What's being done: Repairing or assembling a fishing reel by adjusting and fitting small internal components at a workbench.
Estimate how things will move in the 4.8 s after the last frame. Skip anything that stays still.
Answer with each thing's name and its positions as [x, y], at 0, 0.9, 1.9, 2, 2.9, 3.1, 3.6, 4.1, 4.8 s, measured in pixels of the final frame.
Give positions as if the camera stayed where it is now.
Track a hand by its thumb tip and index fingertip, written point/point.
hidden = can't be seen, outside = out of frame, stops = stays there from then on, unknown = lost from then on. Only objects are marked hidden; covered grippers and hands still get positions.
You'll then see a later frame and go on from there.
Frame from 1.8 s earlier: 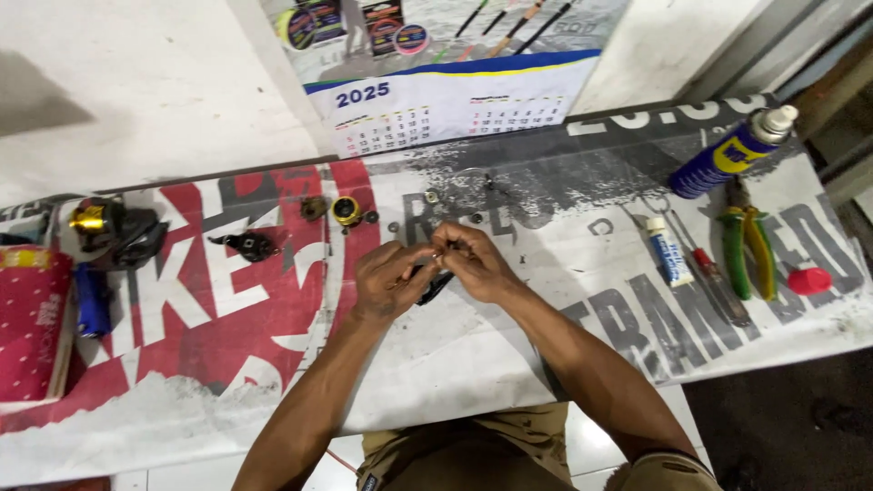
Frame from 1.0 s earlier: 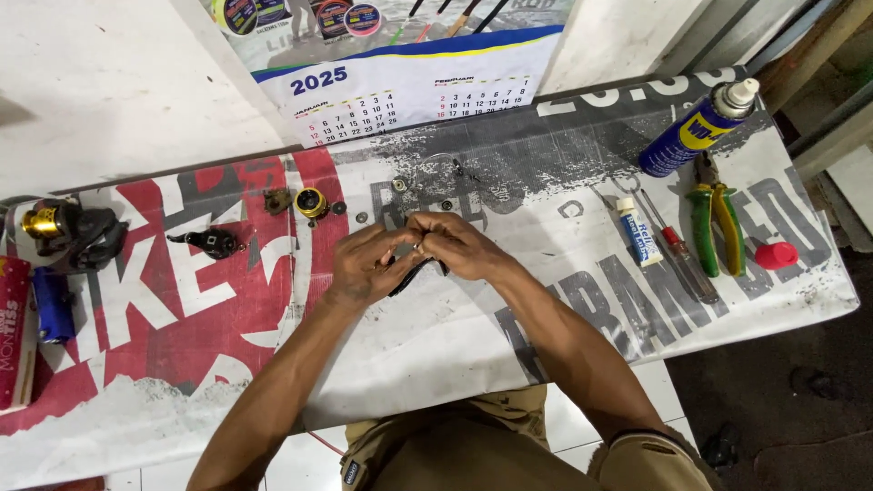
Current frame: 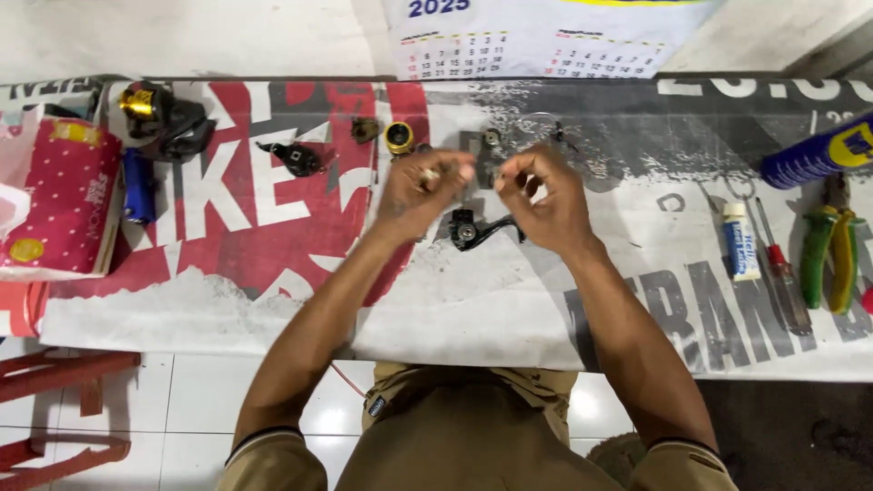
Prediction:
small silver ball bearing: [527, 164] [463, 183] [460, 190] [460, 190] [488, 208] [479, 202] hidden hidden hidden
left hand: [471, 167]/[478, 158] [456, 177]/[468, 177] [459, 188]/[463, 185] [459, 188]/[464, 186] [486, 212]/[486, 200] [471, 202]/[475, 191] [477, 197]/[477, 187] [467, 181]/[455, 179] [423, 155]/[421, 150]
right hand: [500, 179]/[505, 174] [474, 185]/[467, 171] [473, 191]/[463, 174] [467, 194]/[459, 174] [470, 212]/[476, 193] [458, 199]/[468, 191] [467, 197]/[459, 183] [435, 199]/[409, 190] [427, 210]/[435, 154]

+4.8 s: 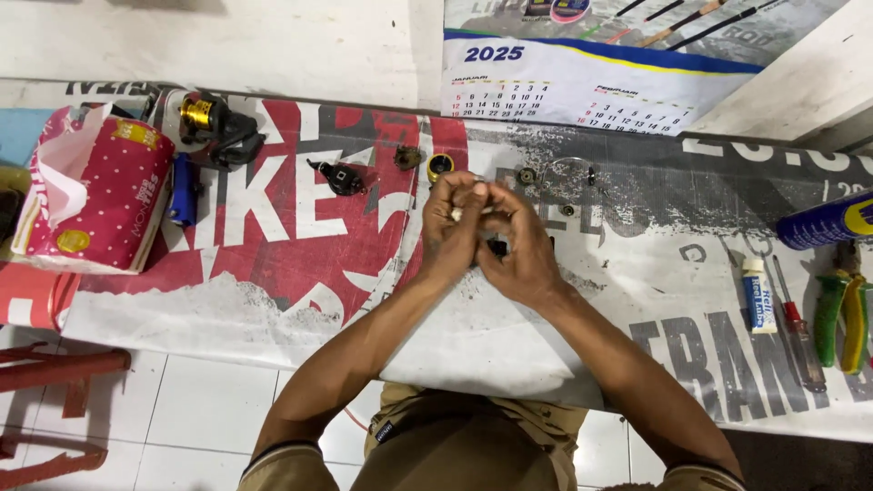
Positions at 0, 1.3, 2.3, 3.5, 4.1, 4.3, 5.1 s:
left hand: [472, 188]/[470, 183] [501, 210]/[506, 214] [508, 215]/[509, 208] [517, 242]/[512, 240] [523, 231]/[497, 249] [517, 235]/[516, 232] [517, 229]/[514, 231]
right hand: [472, 239]/[489, 189] [510, 219]/[510, 205] [516, 218]/[508, 198] [521, 240]/[521, 199] [523, 238]/[521, 196] [520, 233]/[523, 186] [519, 234]/[526, 186]

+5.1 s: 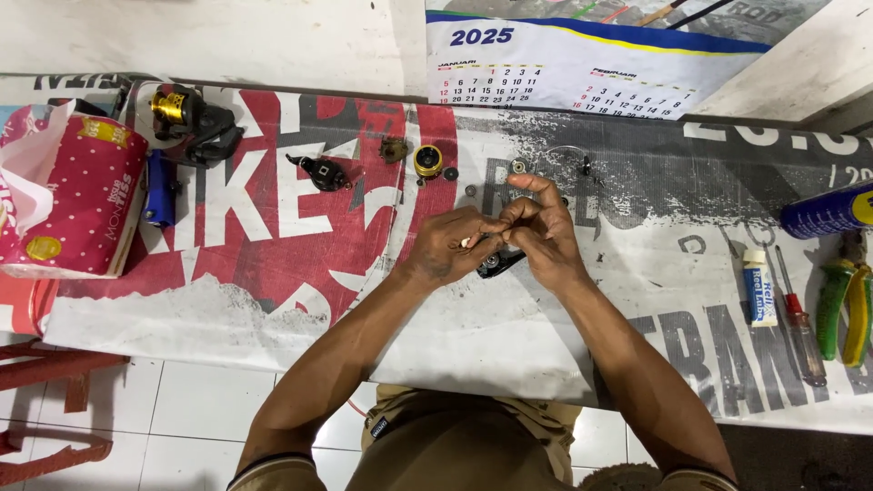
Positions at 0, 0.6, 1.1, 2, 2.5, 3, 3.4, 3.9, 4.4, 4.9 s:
small silver ball bearing: hidden hidden hidden hidden hidden [449, 176] [463, 177] [470, 184] [473, 188] [472, 191]
small metal pinion gear shaft: hidden hidden [471, 221] [471, 221] [477, 200] [485, 175] [481, 176] [486, 184] stops
left hand: [507, 230]/[503, 232] [504, 234]/[506, 228] [452, 167]/[457, 151] [465, 184]/[467, 179] [435, 168]/[441, 172] [445, 177]/[450, 172] [457, 180]/[462, 178] [467, 185]/[472, 181] [469, 193]/[474, 186] [464, 198]/[471, 186]
right hand: [510, 231]/[517, 181] [508, 230]/[515, 183] [548, 191]/[551, 165] [491, 219]/[488, 198] [449, 215]/[463, 219] [491, 173]/[487, 151] [495, 179]/[494, 164] [497, 189]/[497, 172] [498, 190]/[497, 175] [492, 195]/[493, 180]

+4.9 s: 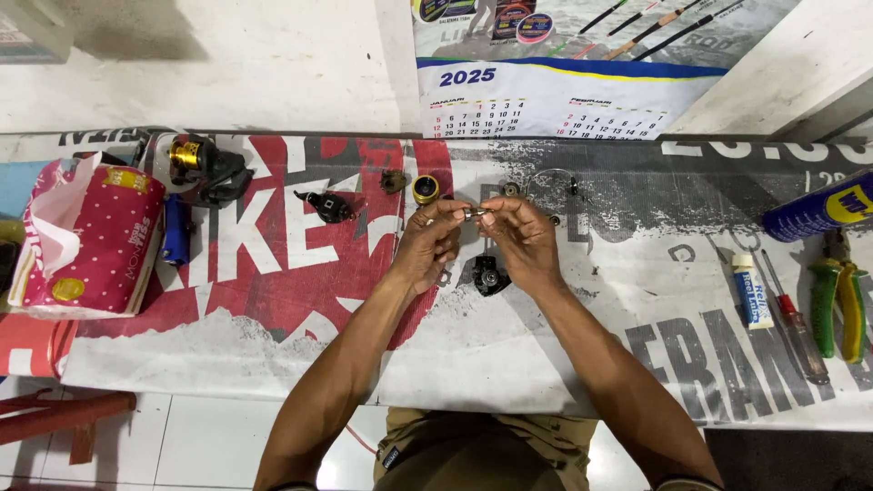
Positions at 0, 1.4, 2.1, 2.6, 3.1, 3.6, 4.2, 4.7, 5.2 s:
small silver ball bearing: [468, 213] [483, 223] [467, 218] [469, 222] hidden hidden hidden hidden [470, 226]
small metal pinion gear shaft: [479, 211] [483, 223] [482, 220] [480, 226] [470, 235] [468, 234] [459, 237] [466, 237] [475, 229]
left hand: [461, 220]/[467, 209] [470, 234]/[479, 227] [475, 228]/[462, 203] [462, 220]/[481, 231] [462, 222]/[457, 247] [460, 226]/[470, 238] [458, 225]/[454, 242] [462, 226]/[479, 233] [464, 218]/[470, 248]
right hand: [486, 215]/[487, 202] [481, 222]/[477, 213] [479, 227]/[473, 209] [483, 229]/[475, 211] [478, 238]/[469, 222] [472, 240]/[469, 220] [466, 239]/[460, 217] [463, 240]/[462, 219] [474, 231]/[477, 217]

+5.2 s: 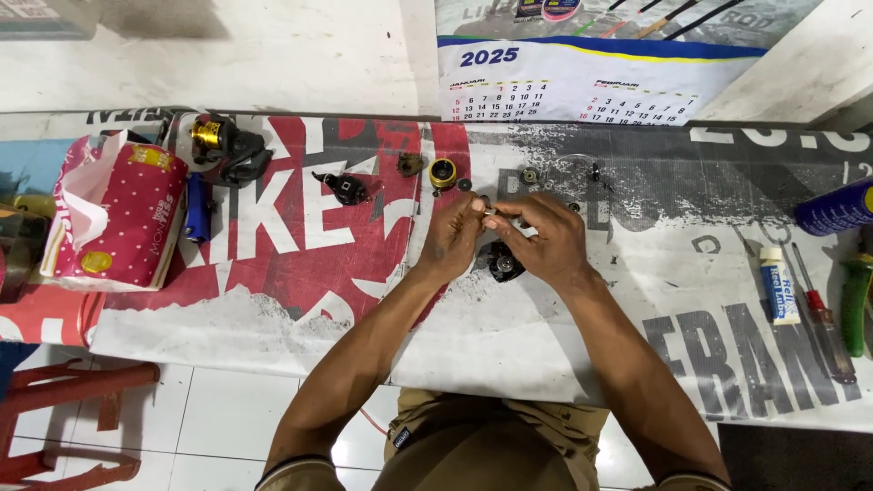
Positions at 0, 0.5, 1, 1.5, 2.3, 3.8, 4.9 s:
left hand: [481, 201]/[486, 231] [476, 197]/[482, 231] [481, 194]/[498, 229] [478, 201]/[482, 230] [482, 201]/[483, 233] [476, 207]/[494, 219] [485, 218]/[496, 196]

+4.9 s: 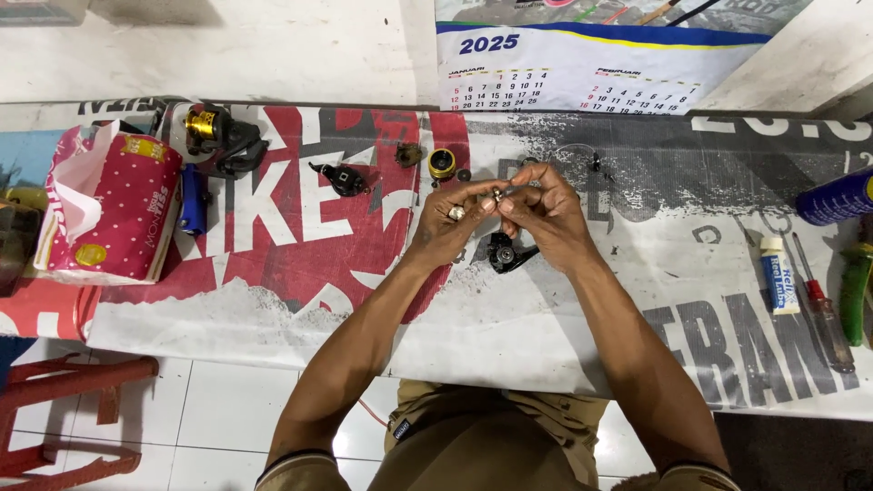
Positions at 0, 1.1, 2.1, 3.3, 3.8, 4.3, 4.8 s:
small silver ball bearing: [496, 195] [488, 194] [494, 205] [499, 204] [493, 199] [403, 151] [428, 162]
small metal pinion gear shaft: [499, 196] [495, 195] [493, 205] [498, 204] [493, 199] [467, 219] [459, 218]
left hand: [487, 207]/[497, 186] [487, 191]/[504, 178] [491, 212]/[489, 194] [486, 211]/[493, 191] [481, 207]/[486, 188] [400, 149]/[403, 138] [428, 156]/[429, 142]
right hand: [503, 202]/[512, 184] [500, 198]/[497, 192] [504, 208]/[494, 202] [512, 198]/[499, 200] [505, 201]/[495, 195] [479, 219]/[474, 207] [462, 217]/[474, 219]

